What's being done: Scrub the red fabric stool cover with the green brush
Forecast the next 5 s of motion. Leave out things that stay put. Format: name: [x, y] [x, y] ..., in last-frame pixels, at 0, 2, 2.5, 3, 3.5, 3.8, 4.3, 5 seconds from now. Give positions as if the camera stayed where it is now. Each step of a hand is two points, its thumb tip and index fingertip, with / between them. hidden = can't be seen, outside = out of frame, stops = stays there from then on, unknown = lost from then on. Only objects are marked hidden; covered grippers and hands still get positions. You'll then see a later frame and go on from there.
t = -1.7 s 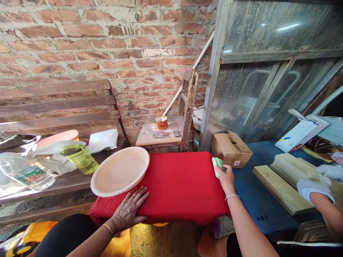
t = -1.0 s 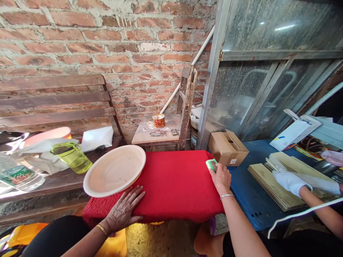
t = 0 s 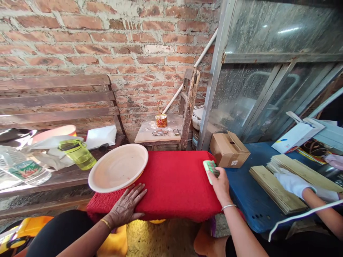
green scrub brush: [211, 171] [221, 180] [224, 185] [193, 183] [229, 185] [189, 193] [234, 192] hidden
right hand: [209, 170]/[214, 170] [218, 179]/[220, 180] [220, 179]/[223, 182] [191, 185]/[196, 175] [225, 184]/[234, 179] [189, 199]/[191, 188] [231, 190]/[239, 186] unknown

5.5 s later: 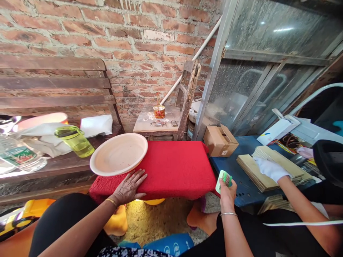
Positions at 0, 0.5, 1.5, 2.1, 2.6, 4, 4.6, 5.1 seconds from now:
green scrub brush: hidden hidden [188, 165] [164, 174] [192, 164] [156, 181] [184, 175] [158, 165]
left hand: [145, 194]/[147, 176] [145, 194]/[147, 176] [146, 194]/[148, 175] [148, 195]/[149, 175] [149, 194]/[149, 176] [125, 176]/[129, 173] [128, 172]/[127, 168] [129, 174]/[130, 169]

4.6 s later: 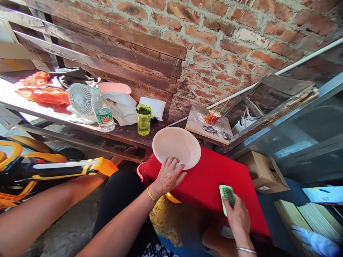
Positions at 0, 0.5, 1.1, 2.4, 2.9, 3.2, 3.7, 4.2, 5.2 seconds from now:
green scrub brush: [228, 198] [200, 172] [192, 186] [204, 148] [241, 166] [252, 181] [207, 174] [234, 178] [198, 183]
right hand: [224, 195]/[230, 194] [199, 175]/[204, 170] [194, 187]/[196, 180] [204, 152]/[208, 150] [240, 166]/[245, 169] [252, 179]/[255, 184] [212, 178]/[213, 172] [235, 179]/[240, 178] [200, 189]/[202, 181]

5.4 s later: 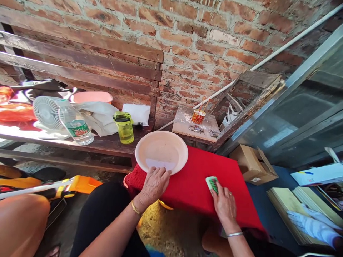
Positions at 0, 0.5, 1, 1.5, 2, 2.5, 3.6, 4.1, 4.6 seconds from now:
green scrub brush: [213, 185] [252, 204] [171, 190] [225, 200] [212, 198] [170, 194] [224, 221] [180, 188] [208, 185]
right hand: [213, 189]/[217, 183] [250, 203]/[257, 202] [173, 198]/[174, 187] [224, 204]/[229, 197] [214, 205]/[217, 194] [173, 198]/[169, 186] [238, 228]/[222, 222] [181, 192]/[181, 182] [207, 188]/[211, 182]

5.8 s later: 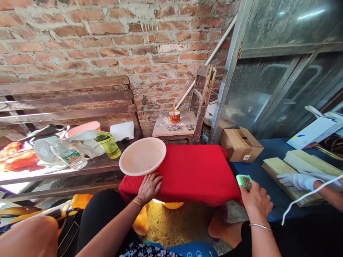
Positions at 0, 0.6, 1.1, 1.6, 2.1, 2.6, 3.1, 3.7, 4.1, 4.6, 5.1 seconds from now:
green scrub brush: [244, 183] [200, 169] [205, 169] [209, 166] [191, 170] [209, 169] [200, 175] [241, 177] [201, 177] [227, 176] [212, 175]
right hand: [243, 183]/[251, 182] [202, 173]/[202, 166] [205, 172]/[208, 166] [210, 169]/[214, 164] [191, 173]/[193, 166] [209, 171]/[213, 165] [200, 177]/[203, 171] [239, 177]/[247, 176] [202, 181]/[205, 174] [226, 176]/[233, 172] [212, 176]/[217, 171]

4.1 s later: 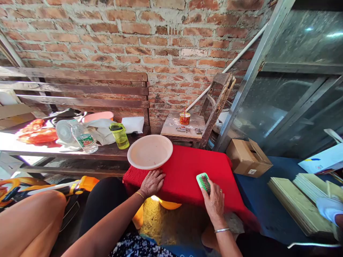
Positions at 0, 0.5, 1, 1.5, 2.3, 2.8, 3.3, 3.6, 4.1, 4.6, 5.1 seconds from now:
green scrub brush: [204, 183] [231, 186] [215, 183] [225, 184] [225, 184] [224, 183] [225, 182] [225, 183] [225, 183] [190, 179] [204, 178]
right hand: [204, 186]/[207, 180] [230, 186]/[237, 184] [215, 184]/[220, 179] [223, 184]/[231, 181] [225, 187]/[230, 181] [225, 186]/[229, 181] [224, 185]/[230, 180] [224, 184]/[231, 181] [223, 183]/[231, 180] [190, 180]/[195, 175] [202, 178]/[209, 174]

